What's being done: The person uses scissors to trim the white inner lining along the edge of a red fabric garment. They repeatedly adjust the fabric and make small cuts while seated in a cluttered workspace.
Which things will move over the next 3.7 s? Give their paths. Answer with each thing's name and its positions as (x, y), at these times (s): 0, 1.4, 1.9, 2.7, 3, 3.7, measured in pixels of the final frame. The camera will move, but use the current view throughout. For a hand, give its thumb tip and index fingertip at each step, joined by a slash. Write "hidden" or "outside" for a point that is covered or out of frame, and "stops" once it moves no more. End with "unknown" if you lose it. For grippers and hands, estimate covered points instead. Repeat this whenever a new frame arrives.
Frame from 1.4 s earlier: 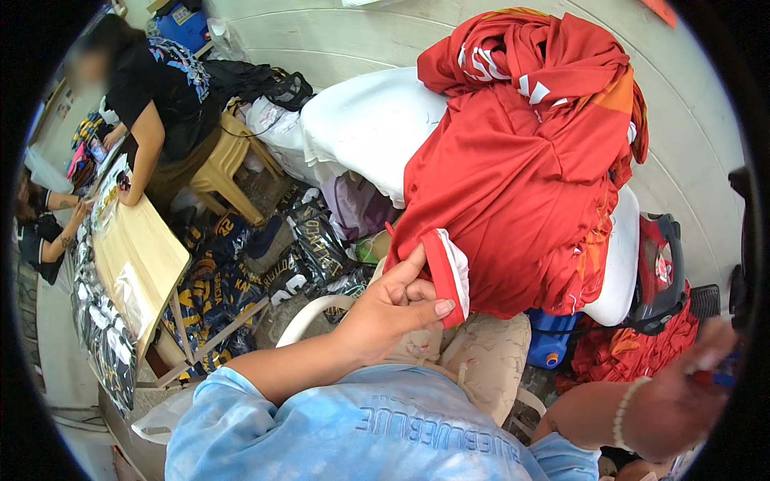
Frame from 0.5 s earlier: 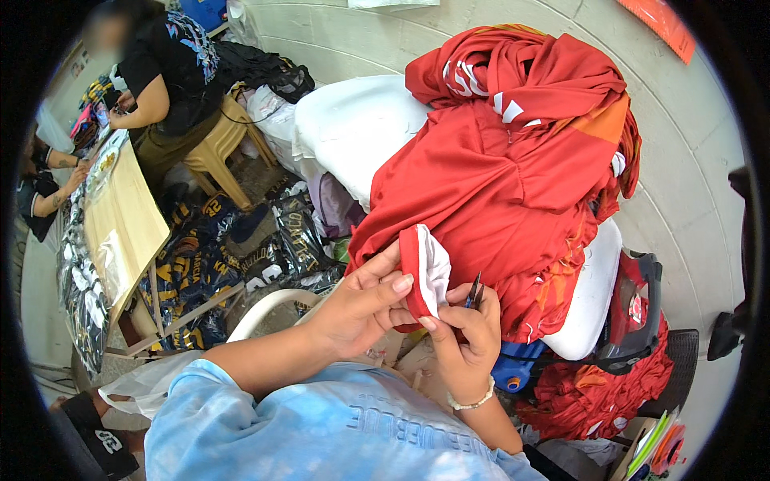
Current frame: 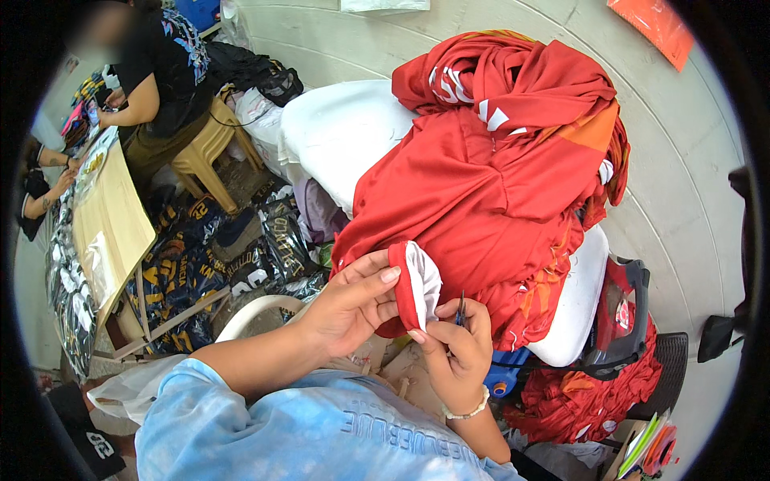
blue-handled thread snips: (461, 315) (454, 313) (433, 329) (435, 320) stops
left hand: (389, 271)/(409, 253) (382, 281)/(407, 260) (396, 285)/(401, 235) (397, 294)/(366, 197) (396, 291)/(363, 197) (401, 305)/(389, 217)
right hand: (415, 336)/(427, 327) (428, 327)/(459, 288) (411, 340)/(433, 318) (413, 333)/(439, 310) stops

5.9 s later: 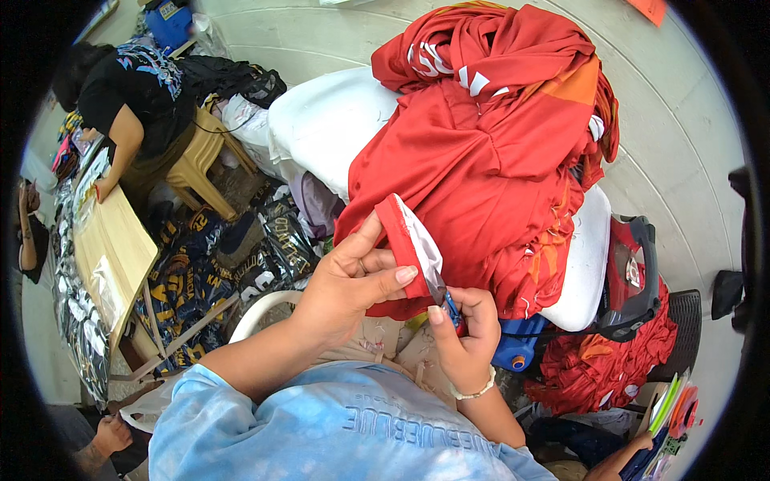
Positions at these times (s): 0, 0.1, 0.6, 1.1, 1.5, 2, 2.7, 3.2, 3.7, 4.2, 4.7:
blue-handled thread snips: (446, 302) (445, 300) (444, 299) (449, 287) (449, 286) (443, 298) (441, 292) (451, 307) (447, 294) (446, 296) (457, 284)
left hand: (410, 273)/(399, 208) (411, 273)/(399, 206) (412, 272)/(398, 202) (410, 272)/(397, 204) (407, 263)/(397, 206) (410, 270)/(406, 210) (414, 274)/(405, 213) (410, 263)/(410, 216) (409, 262)/(417, 224) (410, 266)/(422, 230) (412, 272)/(422, 232)
right hand: (429, 310)/(447, 295) (426, 311)/(448, 293) (423, 310)/(444, 294) (437, 301)/(443, 288) (428, 292)/(428, 293) (421, 308)/(444, 293) (424, 301)/(445, 291) (425, 307)/(438, 301) (428, 308)/(448, 289) (426, 309)/(446, 291) (438, 302)/(454, 283)

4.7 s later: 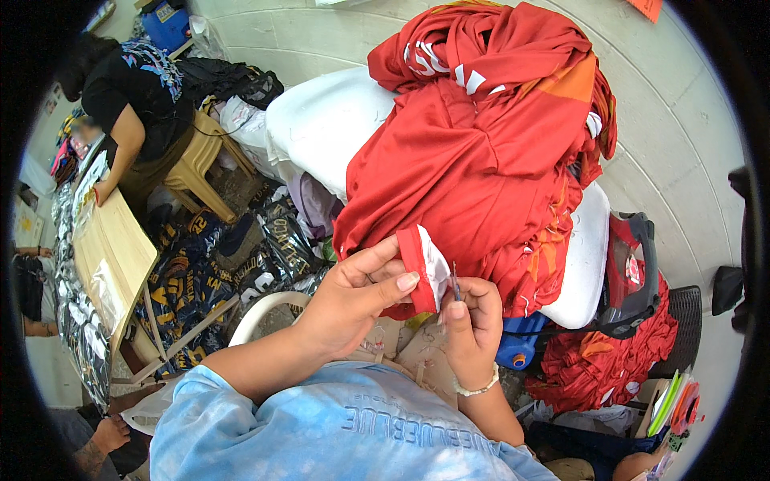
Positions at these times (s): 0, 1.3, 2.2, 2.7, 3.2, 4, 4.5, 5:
blue-handled thread snips: (456, 289) (471, 281) (472, 339) (551, 303) (507, 334) (447, 329) (459, 298) (434, 296)
red jersey with white lining: (439, 172) (440, 174) (438, 178) (447, 154) (486, 74) stops
red jersey with white lining: hidden hidden hidden hidden (443, 206) (353, 157) (413, 198) (413, 194)
left hand: (411, 278)/(420, 238) (415, 293)/(425, 248) (381, 298)/(400, 278) (447, 138)/(461, 151) (379, 210)/(388, 195) (188, 209)/(194, 218) (370, 282)/(368, 245) (355, 267)/(359, 243)
right hand: (438, 307)/(453, 287) (448, 300)/(463, 264) (429, 323)/(453, 323) (525, 282)/(520, 265) (488, 326)/(477, 319) (419, 321)/(411, 305) (408, 287)/(412, 281) (395, 281)/(406, 278)

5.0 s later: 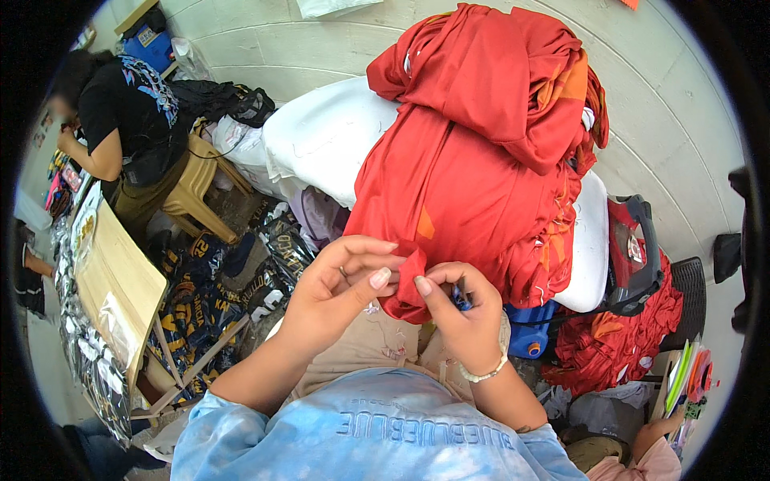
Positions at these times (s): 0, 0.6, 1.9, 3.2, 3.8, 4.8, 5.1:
blue-handled thread snips: (460, 296) (475, 279) (492, 274) (489, 300) (493, 302) (502, 305) (483, 307)
red jersey with white lining: (431, 202) (425, 201) (443, 191) (452, 193) stops
left hand: (386, 277)/(385, 254) (352, 267)/(367, 260) (412, 270)/(431, 245) (456, 284)/(462, 253) (451, 277)/(457, 242) (436, 273)/(444, 242) (440, 275)/(446, 240)
right hand: (422, 286)/(432, 282) (455, 280)/(453, 273) (466, 284)/(474, 262) (470, 306)/(494, 293) (470, 313)/(500, 289) (482, 312)/(505, 284) (461, 319)/(490, 296)

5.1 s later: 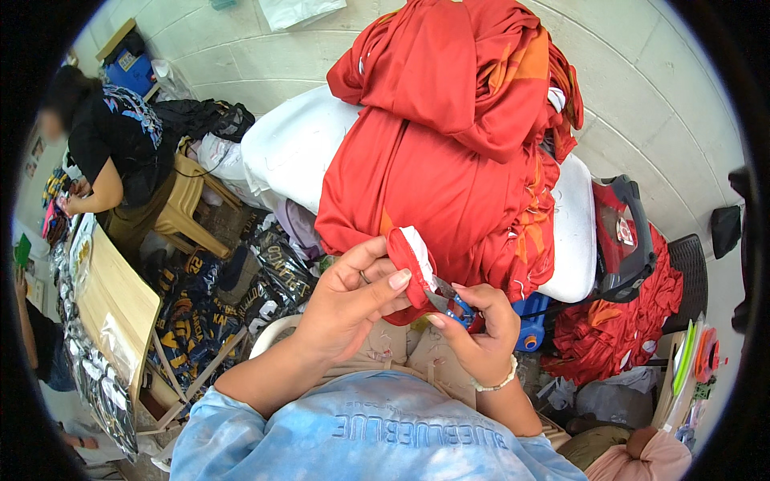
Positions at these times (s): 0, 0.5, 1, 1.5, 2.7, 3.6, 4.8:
blue-handled thread snips: (452, 305) (450, 304) (454, 304) (451, 306) (507, 289) (448, 313) (454, 305)
left hand: (399, 276)/(407, 240) (403, 278)/(411, 242) (406, 282)/(412, 244) (410, 286)/(412, 243) (405, 292)/(407, 253) stops
right hand: (431, 319)/(459, 294) (429, 316)/(457, 294) (433, 312)/(457, 299) (431, 315)/(459, 295) (477, 267)/(488, 270) (430, 322)/(456, 303) (432, 319)/(454, 296)

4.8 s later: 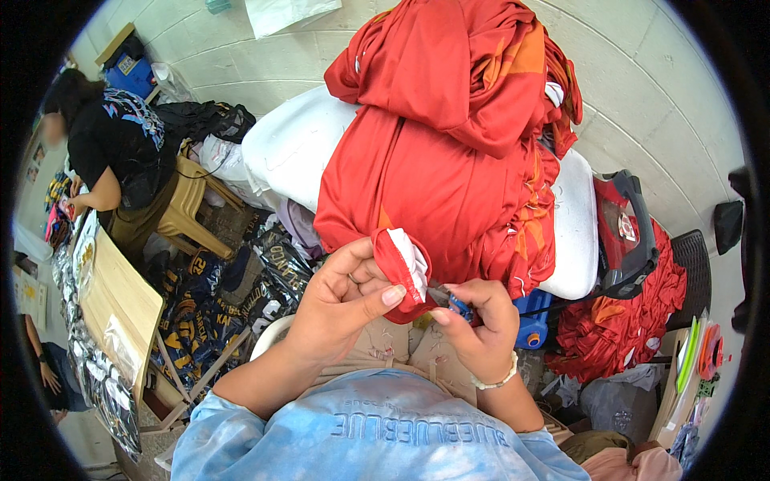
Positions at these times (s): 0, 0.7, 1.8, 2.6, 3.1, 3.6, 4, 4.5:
blue-handled thread snips: (452, 302) (447, 301) (456, 315) (465, 271) (486, 285) (440, 291) (461, 265) (450, 298)
red jersey with white lining: (407, 189) (405, 191) (404, 195) (406, 201) (402, 213) (401, 203) (401, 199) (400, 191)
left hand: (397, 293)/(397, 241) (395, 288)/(398, 246) (387, 284)/(394, 248) (358, 270)/(369, 285) (377, 301)/(366, 317) (336, 255)/(363, 261) (380, 288)/(410, 284) (385, 276)/(395, 230)
right hand: (431, 316)/(453, 294) (433, 324)/(451, 288) (437, 338)/(445, 299) (449, 280)/(436, 281) (457, 281)/(454, 299) (409, 316)/(419, 297) (430, 274)/(440, 248) (420, 301)/(429, 283)

